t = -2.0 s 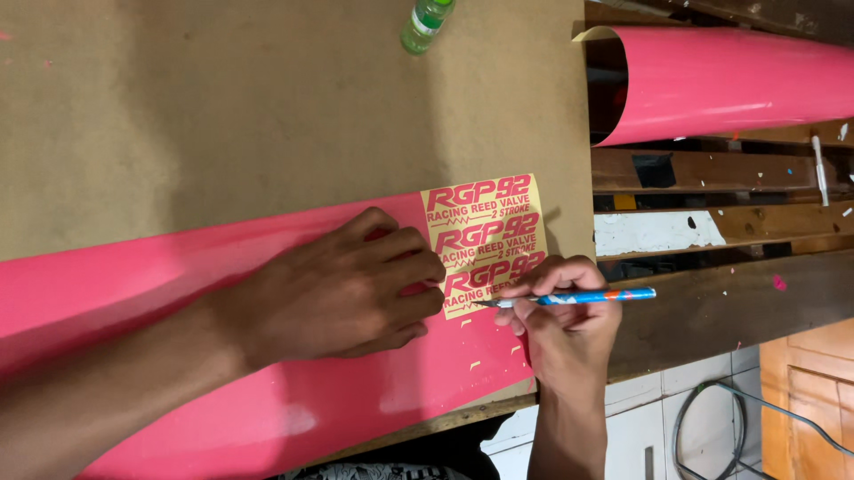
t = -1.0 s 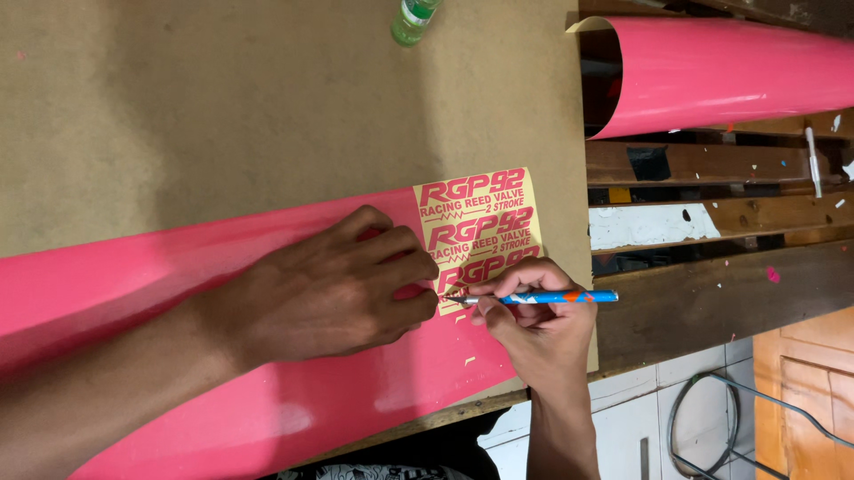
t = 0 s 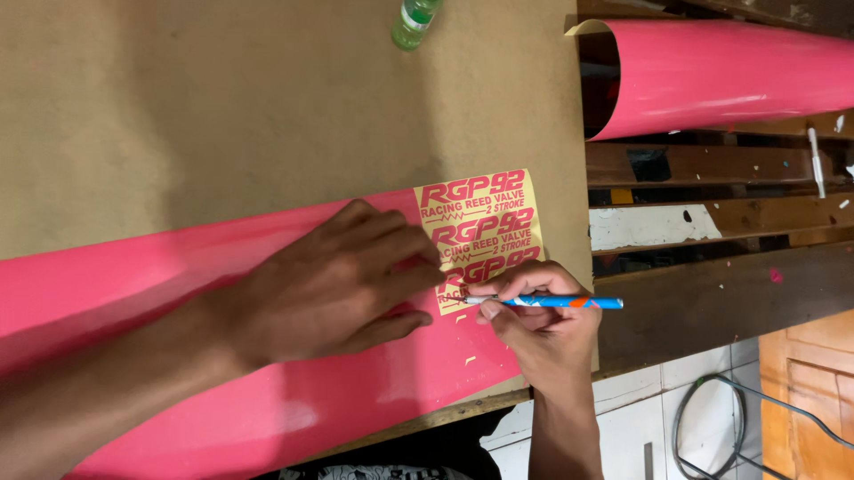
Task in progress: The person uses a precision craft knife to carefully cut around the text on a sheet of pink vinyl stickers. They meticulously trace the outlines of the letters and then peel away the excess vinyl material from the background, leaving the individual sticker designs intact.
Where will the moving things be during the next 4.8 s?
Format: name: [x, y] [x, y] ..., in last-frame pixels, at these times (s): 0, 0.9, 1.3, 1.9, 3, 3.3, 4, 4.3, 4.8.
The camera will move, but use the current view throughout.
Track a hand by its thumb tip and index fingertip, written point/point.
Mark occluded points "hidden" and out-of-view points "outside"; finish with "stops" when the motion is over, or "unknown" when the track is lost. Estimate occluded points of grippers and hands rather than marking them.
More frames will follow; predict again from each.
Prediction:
blue craft knife: [536, 301] [646, 289] [658, 304] [702, 323] [705, 345] [705, 342] [571, 221] [567, 213] [553, 214]
small bottle with green flip cap: [414, 19] [414, 19] [414, 19] [414, 19] [430, 13] outside [479, 80] [523, 101] [523, 101]
pink vinyl sheet with RGP 92 lettering: [274, 329] [274, 329] [274, 329] [291, 312] [388, 362] stops
right hand: [484, 300]/[508, 298] [616, 269]/[633, 274] [628, 286]/[646, 289] [676, 306]/[694, 310] [669, 320]/[687, 328] [671, 321]/[691, 329] [529, 252]/[538, 207] [518, 247]/[533, 203] [501, 258]/[527, 201]

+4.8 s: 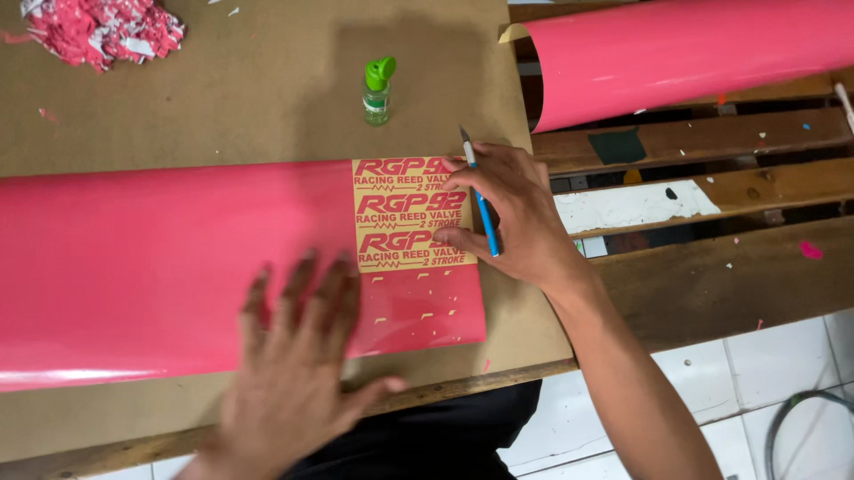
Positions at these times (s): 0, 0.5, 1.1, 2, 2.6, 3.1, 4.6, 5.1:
blue craft knife: [479, 195] [477, 193] [484, 204] [535, 192] [578, 219] [559, 225] [551, 224] [552, 223]
left hand: [418, 385]/[366, 270] [516, 383]/[448, 282] [508, 403]/[459, 299] [441, 327]/[448, 285] [439, 331]/[464, 266] [441, 306]/[462, 287] [439, 319]/[457, 290] [444, 316]/[444, 296]
right hand: [436, 239]/[452, 186] [430, 243]/[446, 190] [441, 246]/[452, 199] [528, 184]/[501, 161] [544, 232]/[553, 224] [532, 242]/[541, 230] [518, 240]/[532, 232] [517, 236]/[533, 230]

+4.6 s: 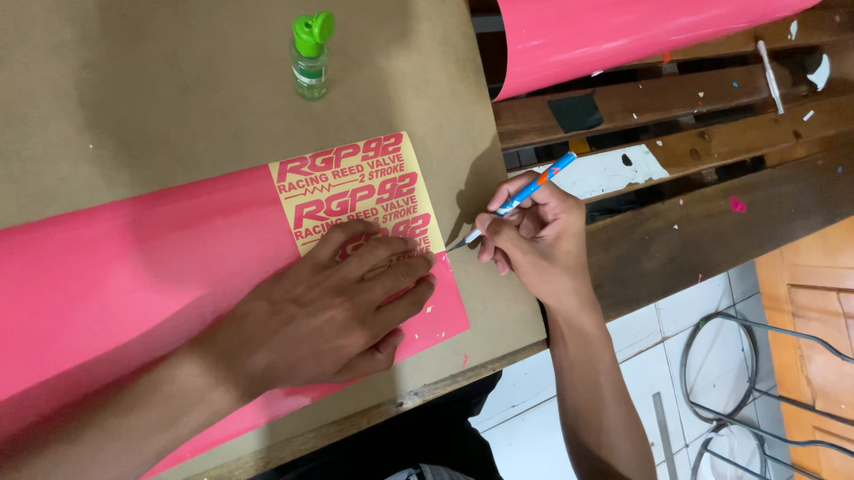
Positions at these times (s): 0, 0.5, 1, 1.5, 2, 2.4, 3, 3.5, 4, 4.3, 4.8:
blue craft knife: [515, 200] [517, 199] [511, 203] [504, 208] [513, 207] [510, 210] [518, 202] [522, 201] [526, 206] [521, 223] [539, 260]
left hand: [405, 323]/[421, 287] [410, 319]/[407, 296] [404, 311]/[405, 298] [410, 335]/[432, 307] [414, 341]/[431, 304] [418, 338]/[461, 297] [413, 345]/[448, 292] [414, 338]/[447, 297] [413, 343]/[442, 297] [414, 345]/[436, 298] [413, 345]/[435, 295]
right hand: [481, 219]/[496, 210] [480, 215]/[497, 209] [474, 222]/[491, 214] [468, 223]/[486, 216] [471, 224]/[489, 218] [465, 230]/[485, 224] [479, 215]/[497, 211] [482, 213]/[501, 209] [484, 221]/[503, 217] [477, 242]/[494, 238] [489, 272]/[512, 268]

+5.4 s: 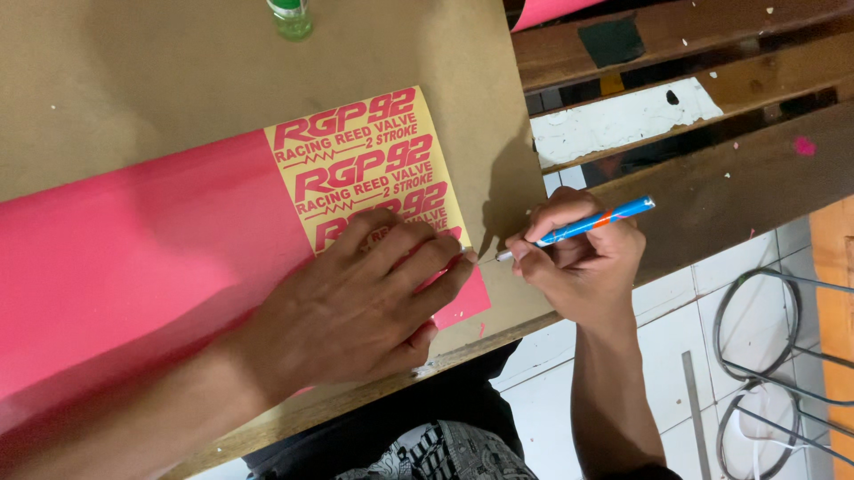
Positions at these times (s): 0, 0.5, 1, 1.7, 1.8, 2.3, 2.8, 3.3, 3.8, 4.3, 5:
blue craft knife: [571, 231] [573, 232] [573, 233] [573, 232] [573, 232] [589, 227] [588, 197] [548, 204] [560, 193] [542, 186] [552, 200]
left hand: [434, 319]/[459, 262] [431, 319]/[460, 262] [428, 320]/[457, 262] [428, 320]/[457, 261] [429, 320]/[456, 261] [427, 321]/[452, 264] [430, 322]/[437, 281] [430, 321]/[434, 284] [430, 323]/[425, 285] stops
right hand: [513, 239]/[534, 242] [511, 238]/[535, 242] [510, 242]/[535, 242] [511, 242]/[535, 242] [510, 243]/[534, 242] [526, 234]/[550, 237] [541, 212]/[558, 210] [502, 219]/[522, 220] [513, 207]/[531, 209] [498, 194]/[514, 199] [504, 215]/[523, 213]

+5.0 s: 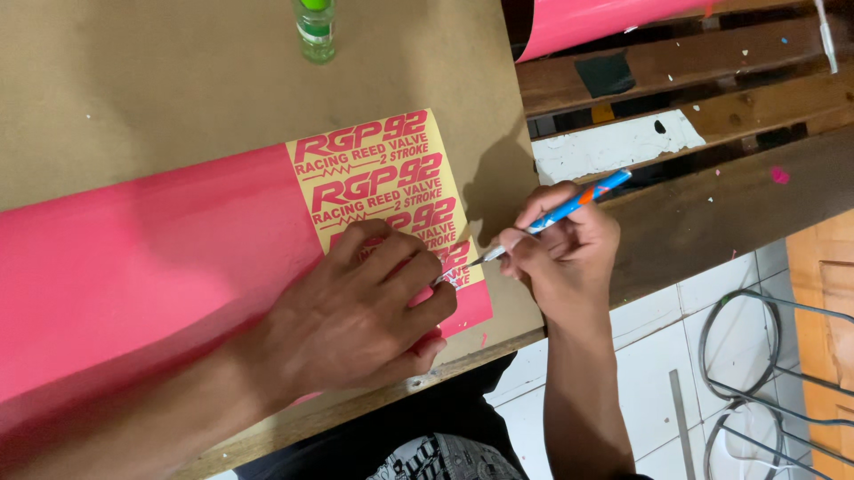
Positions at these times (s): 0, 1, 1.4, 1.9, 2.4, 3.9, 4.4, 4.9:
blue craft knife: [552, 216] [548, 221] [539, 225] [546, 222] [566, 215] [524, 227] stops
left hand: [441, 327]/[431, 298] [449, 332]/[417, 303] [448, 327]/[412, 301] [446, 336]/[410, 294] [434, 326]/[410, 303] [434, 331]/[395, 310] [428, 318]/[397, 319] [427, 315]/[394, 312]
right hand: [507, 229]/[525, 228] [503, 235]/[519, 234] [490, 239]/[508, 241] [508, 233]/[521, 225] [526, 222]/[540, 219] [482, 238]/[497, 240] stops

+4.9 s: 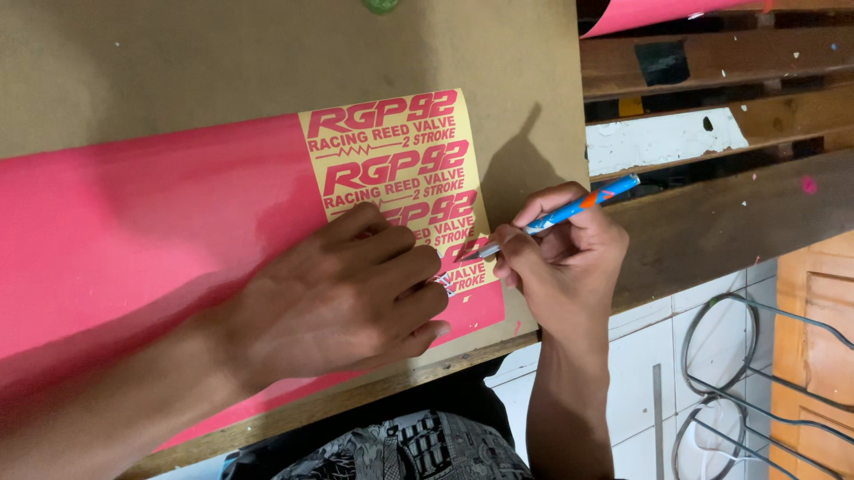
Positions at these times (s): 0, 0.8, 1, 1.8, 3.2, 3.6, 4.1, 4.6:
blue craft knife: [551, 219] [585, 231] [584, 230] [559, 228] [559, 228] [545, 238] [563, 227] [547, 242]
right hand: [505, 227]/[522, 232] [534, 232]/[555, 237] [534, 234]/[555, 237] [516, 247]/[526, 238] [516, 236]/[529, 238] [487, 246]/[507, 246] [516, 238]/[534, 240] [494, 251]/[514, 254]

